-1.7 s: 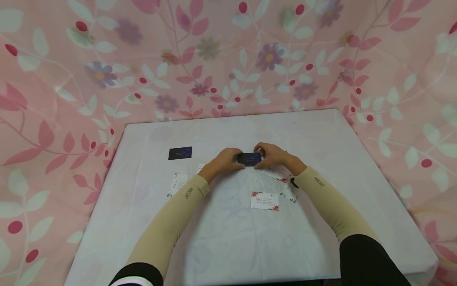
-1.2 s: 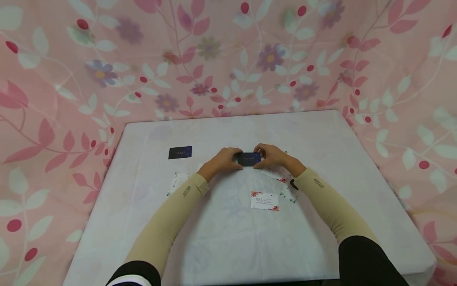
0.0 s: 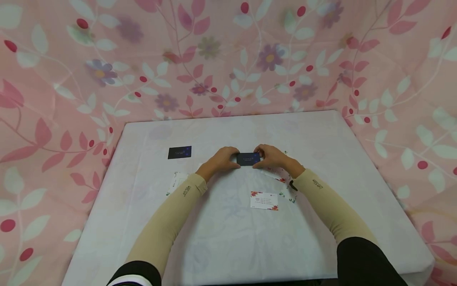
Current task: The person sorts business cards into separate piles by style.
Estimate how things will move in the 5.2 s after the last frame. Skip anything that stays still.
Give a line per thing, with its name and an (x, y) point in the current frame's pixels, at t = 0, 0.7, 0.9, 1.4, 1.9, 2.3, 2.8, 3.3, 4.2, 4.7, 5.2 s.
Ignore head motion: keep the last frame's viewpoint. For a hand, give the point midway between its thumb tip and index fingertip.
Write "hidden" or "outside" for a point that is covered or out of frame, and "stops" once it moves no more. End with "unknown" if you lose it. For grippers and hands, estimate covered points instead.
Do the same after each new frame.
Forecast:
dark navy business card: (248, 159) (245, 157) (242, 155) (223, 151) (204, 151) (191, 148) (180, 151) stops
left hand: (239, 160) (236, 157) (232, 155) (213, 152) (192, 151) (180, 150) (168, 152) stops
right hand: (252, 160) (250, 158) (247, 157) (229, 153) (209, 153) (197, 150) (185, 152) stops

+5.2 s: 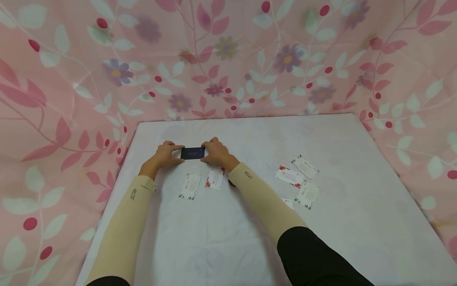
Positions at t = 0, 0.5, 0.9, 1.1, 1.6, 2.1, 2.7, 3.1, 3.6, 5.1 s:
left hand: (181, 153) (181, 154) (181, 153) (181, 153) (180, 153) (177, 147) (184, 153) (186, 160) (187, 168) (188, 193)
right hand: (199, 153) (199, 153) (199, 153) (198, 153) (200, 150) (214, 142) (243, 146) (257, 152) (276, 156) (209, 168)

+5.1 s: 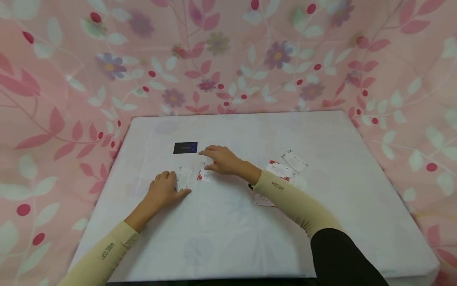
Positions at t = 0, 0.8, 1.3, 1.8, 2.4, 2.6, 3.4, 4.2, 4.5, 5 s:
left hand: (179, 186) (175, 182) (172, 180) (172, 181) (169, 178) (168, 177) stops
right hand: (200, 162) (183, 171) (183, 173) (185, 177) (182, 176) stops

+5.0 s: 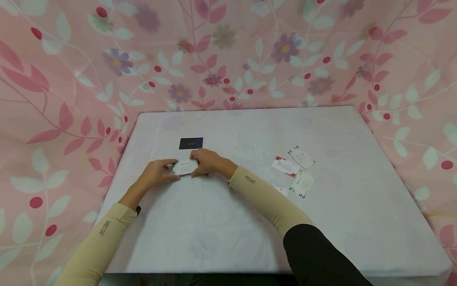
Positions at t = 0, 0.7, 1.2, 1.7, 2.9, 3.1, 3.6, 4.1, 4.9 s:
white business card with green leaves: (185, 167) (201, 156) (219, 148) (228, 140) (231, 142) stops
left hand: (176, 170) (191, 158) (211, 150) (221, 142) stops
right hand: (189, 169) (204, 158) (223, 151) (232, 143) stops

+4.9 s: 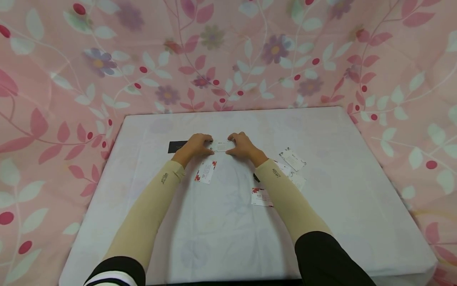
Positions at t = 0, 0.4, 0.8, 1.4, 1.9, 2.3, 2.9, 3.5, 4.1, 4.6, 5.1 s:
left hand: (212, 146) (212, 146) (212, 146) (215, 138) (196, 141) (188, 149) (213, 148) (271, 146) (284, 153) stops
right hand: (225, 146) (225, 145) (225, 145) (238, 131) (272, 137) (292, 142) (309, 152) (306, 155) (301, 160) (298, 165) (299, 165)

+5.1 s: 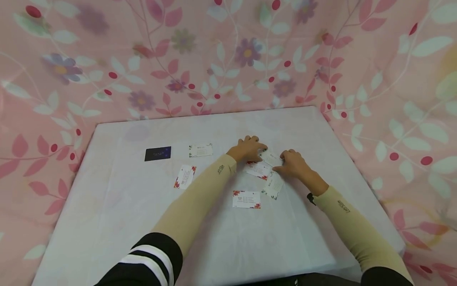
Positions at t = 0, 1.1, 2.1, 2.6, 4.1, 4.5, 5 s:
white business card with green leaves: (271, 158) (271, 156) (272, 156) (273, 156) (262, 151) (252, 151) (234, 151)
left hand: (264, 154) (265, 153) (265, 154) (263, 154) (254, 149) (245, 151) (227, 151)
right hand: (277, 164) (278, 163) (277, 162) (277, 160) (268, 154) (259, 154) (241, 152)

